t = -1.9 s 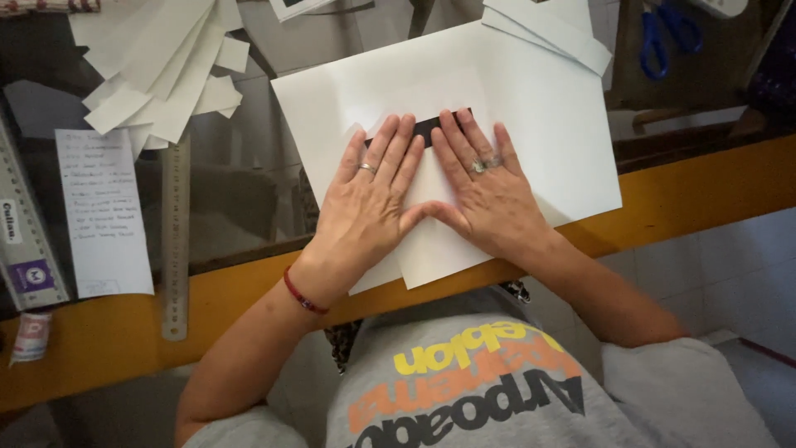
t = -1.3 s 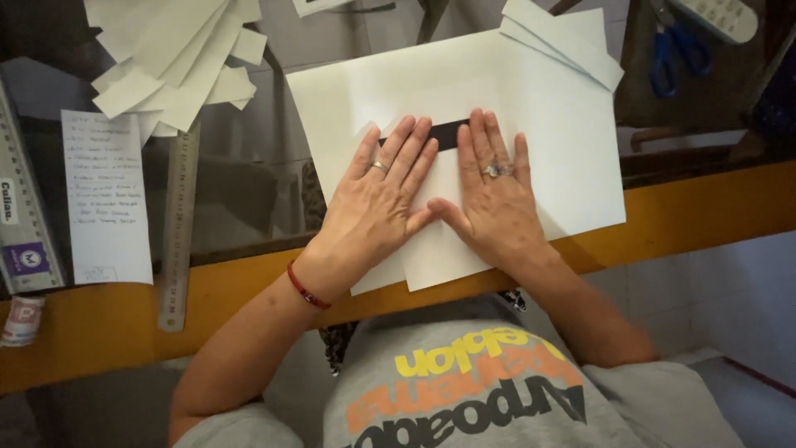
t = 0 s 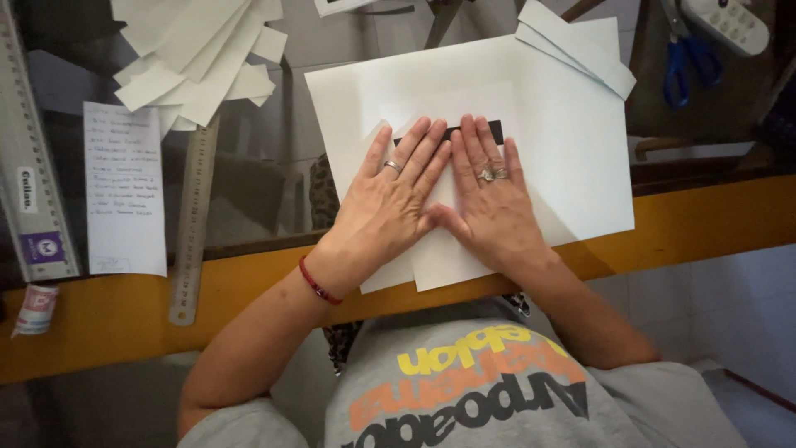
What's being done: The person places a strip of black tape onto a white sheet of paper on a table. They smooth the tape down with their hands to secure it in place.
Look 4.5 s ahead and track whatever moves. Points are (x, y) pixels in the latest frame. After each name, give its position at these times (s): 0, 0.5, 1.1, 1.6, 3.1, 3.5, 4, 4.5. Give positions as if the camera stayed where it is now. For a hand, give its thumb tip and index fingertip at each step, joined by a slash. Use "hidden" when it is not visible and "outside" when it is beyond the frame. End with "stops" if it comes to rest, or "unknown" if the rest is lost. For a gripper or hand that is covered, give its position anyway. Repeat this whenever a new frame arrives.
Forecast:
left hand: (453, 211)/(451, 144) (421, 233)/(418, 146) (426, 230)/(395, 111) (427, 219)/(397, 103) (424, 215)/(394, 104) (424, 229)/(394, 103) stops
right hand: (422, 210)/(451, 134) (441, 196)/(482, 124) (410, 201)/(424, 134) (399, 196)/(395, 148) (396, 201)/(393, 151) (420, 177)/(420, 123) (480, 167)/(498, 120) (411, 210)/(419, 160)

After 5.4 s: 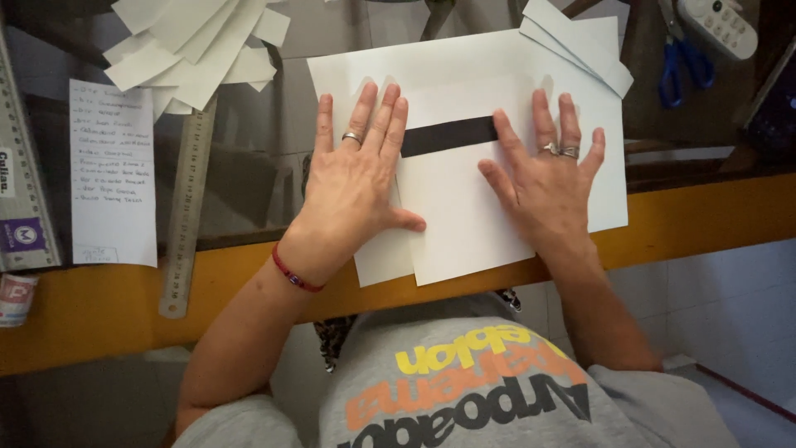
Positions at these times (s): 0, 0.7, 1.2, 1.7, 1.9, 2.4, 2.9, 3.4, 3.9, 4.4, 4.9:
right hand: (478, 162)/(496, 110) (431, 173)/(444, 115) (420, 171)/(448, 109) (464, 165)/(484, 107) (466, 163)/(498, 105) (404, 186)/(408, 125) (439, 175)/(464, 111) (405, 193)/(399, 143) (408, 182)/(411, 121) (479, 168)/(496, 119) (409, 207)/(410, 159)

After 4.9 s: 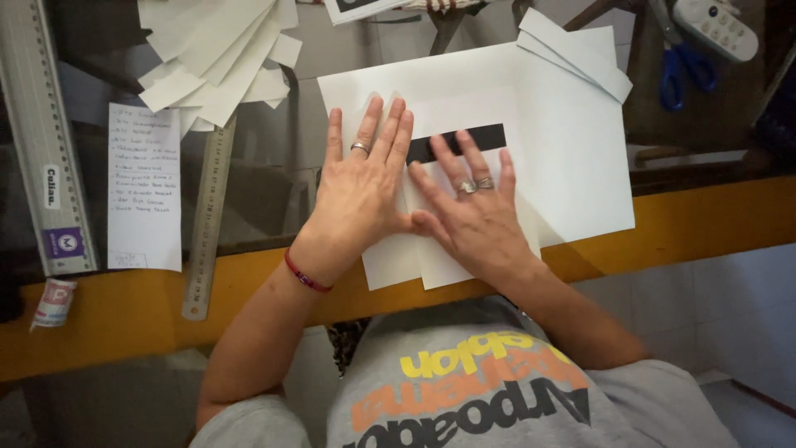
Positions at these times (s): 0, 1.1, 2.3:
white paper sheet with black tape strip: (468, 188) (554, 249) outside
left hand: (436, 226)/(409, 112) (450, 169)/(452, 128) (427, 151)/(429, 140)
right hand: (414, 214)/(413, 168) (564, 275)/(566, 272) outside

